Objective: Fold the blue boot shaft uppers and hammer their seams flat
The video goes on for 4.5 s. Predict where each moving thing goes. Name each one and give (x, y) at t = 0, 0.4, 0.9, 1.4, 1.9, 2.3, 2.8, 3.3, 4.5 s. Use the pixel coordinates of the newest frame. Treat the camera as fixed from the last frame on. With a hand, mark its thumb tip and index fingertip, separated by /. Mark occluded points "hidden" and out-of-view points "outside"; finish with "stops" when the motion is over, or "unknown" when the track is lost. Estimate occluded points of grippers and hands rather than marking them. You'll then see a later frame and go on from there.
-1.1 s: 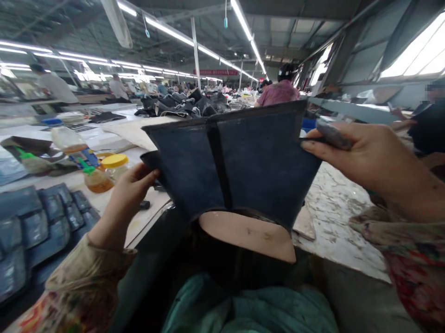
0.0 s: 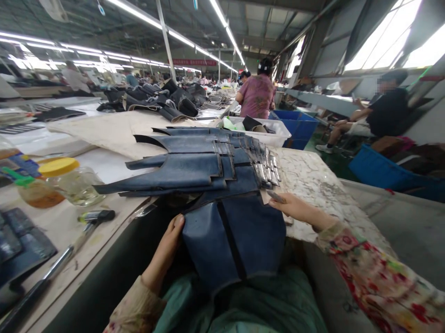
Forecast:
blue boot shaft upper: (233, 239) (238, 242) (239, 243) (239, 246) (241, 250) (223, 236) (224, 239) (223, 237) (226, 233)
small gray scraper tool: (276, 197) (299, 215) (285, 218) (286, 232) (286, 258) (285, 260) (284, 265) (282, 263) (271, 229)
left hand: (183, 217)/(183, 214) (209, 223)/(210, 208) (222, 224)/(228, 218) (232, 225)/(237, 218) (234, 231)/(245, 218) (254, 242)/(262, 228) (250, 241)/(259, 227) (257, 237)/(260, 231) (258, 239)/(261, 229)
right hand: (269, 203)/(277, 211) (286, 217)/(289, 225) (274, 220)/(269, 220) (275, 226)/(272, 231) (283, 254)/(274, 246) (283, 259)/(273, 247) (285, 264)/(272, 253) (288, 265)/(273, 252) (275, 238)/(266, 230)

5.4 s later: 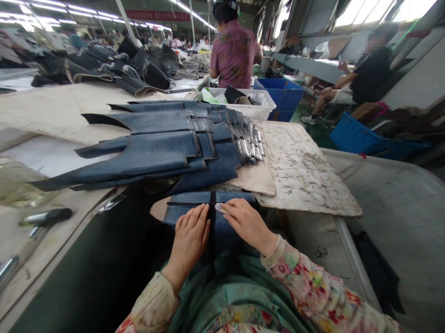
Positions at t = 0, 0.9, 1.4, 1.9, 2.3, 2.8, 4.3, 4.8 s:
blue boot shaft upper: (214, 224) (214, 225) (214, 218) (211, 224) (206, 225) (199, 229) (212, 223) (212, 223)
black-headed hammer with metal shaft: (19, 254) (19, 254) (19, 254) (19, 254) (19, 254) (19, 254) (122, 245) (190, 230)
small gray scraper tool: (220, 208) (218, 208) (215, 205) (219, 202) (202, 206) (177, 204) (235, 214) (236, 214)
left hand: (208, 222)/(209, 206) (210, 211)/(214, 207) (209, 218)/(214, 209) (202, 219)/(206, 207) (196, 219)/(199, 206) (172, 218)/(173, 205) (99, 286)/(109, 285) (176, 256)/(178, 260)
right hand: (226, 215)/(220, 208) (223, 211)/(216, 207) (219, 209)/(213, 205) (223, 207)/(217, 204) (206, 210)/(202, 209) (179, 208)/(177, 208) (240, 223)/(232, 215) (242, 223)/(234, 214)

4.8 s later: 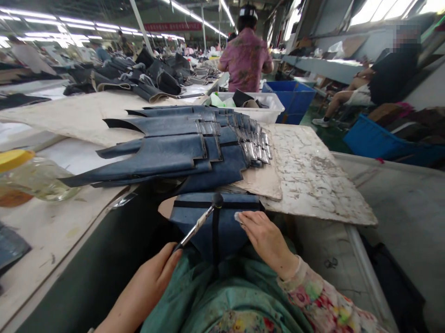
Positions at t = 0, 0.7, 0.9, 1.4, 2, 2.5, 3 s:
black-headed hammer with metal shaft: (193, 229) (196, 225) (200, 229) (241, 215) (155, 227) (112, 230) (32, 253)
small gray scraper tool: (238, 216) (243, 221) (245, 222) (247, 224) (246, 224) (253, 218) (267, 201)
left hand: (180, 254)/(181, 258) (180, 251)/(182, 247) (184, 252)/(184, 258) (224, 236)/(222, 240) (142, 255)/(145, 251) (109, 259)/(111, 250) (108, 252)/(110, 237)
right hand: (245, 225)/(237, 216) (250, 231)/(242, 220) (253, 233)/(244, 221) (258, 236)/(246, 223) (256, 235)/(245, 222) (262, 227)/(253, 215) (260, 205)/(258, 198)

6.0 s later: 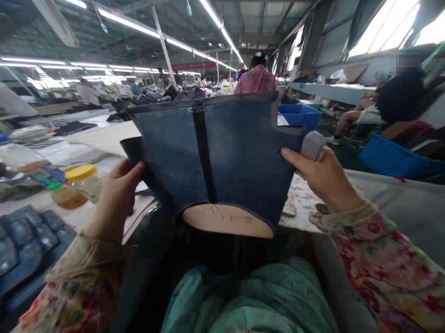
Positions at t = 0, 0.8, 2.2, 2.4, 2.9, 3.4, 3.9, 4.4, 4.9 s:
blue boot shaft upper: (212, 157) (232, 217) (240, 231) (243, 233) (241, 231) (244, 232) (239, 229) stops
small gray scraper tool: (313, 145) (274, 187) hidden (289, 199) (267, 194) (277, 206) (290, 222) (289, 239) (280, 245)
left hand: (148, 163)/(148, 156) (183, 208)/(186, 206) (223, 210)/(222, 196) (243, 215)/(243, 203) (241, 220)/(242, 211) (244, 217)/(243, 209) (238, 198)/(238, 200) (245, 201)/(239, 208) (252, 206)/(251, 209)
right hand: (284, 152)/(281, 146) (267, 190)/(279, 195) (271, 210)/(268, 215) (280, 198)/(272, 204) (259, 196)/(257, 200) (264, 215)/(269, 204) (282, 219)/(278, 221) (279, 235)/(280, 241) (273, 243)/(276, 250)

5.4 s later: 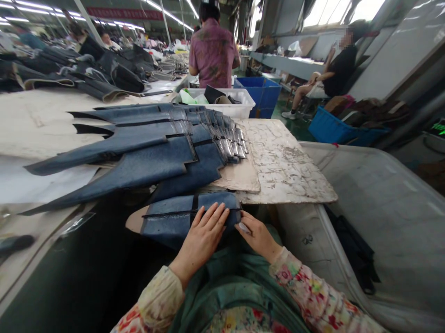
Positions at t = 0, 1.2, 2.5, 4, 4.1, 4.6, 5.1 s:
blue boot shaft upper: (189, 220) (191, 219) (193, 228) (192, 224) (194, 225) (189, 231) (186, 234)
small gray scraper tool: (244, 228) (249, 201) (201, 210) (197, 210) (204, 210) (187, 211) (164, 214)
left hand: (223, 228)/(230, 212) (237, 216)/(239, 206) (185, 230)/(186, 214) (190, 225)/(195, 217) (189, 226)/(195, 217) (176, 229)/(181, 216) (158, 231)/(162, 217)
right hand: (238, 228)/(238, 231) (253, 207)/(248, 198) (205, 219)/(198, 212) (204, 215)/(197, 210) (211, 217)/(203, 211) (194, 218)/(185, 216) (171, 220)/(164, 220)

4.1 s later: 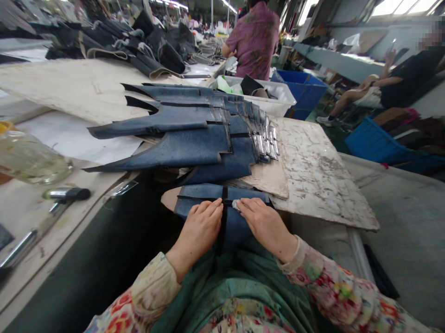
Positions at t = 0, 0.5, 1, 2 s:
blue boot shaft upper: (224, 216) (220, 221) (215, 224) (220, 220)
small gray scraper tool: (236, 204) (222, 202) (197, 199) (236, 206)
left hand: (219, 217)/(225, 209) (207, 216)/(213, 204) (190, 214)/(194, 201) (169, 217)/(170, 205)
right hand: (243, 214)/(234, 205) (229, 211)/(219, 206) (204, 207)/(196, 204) (243, 215)/(233, 208)

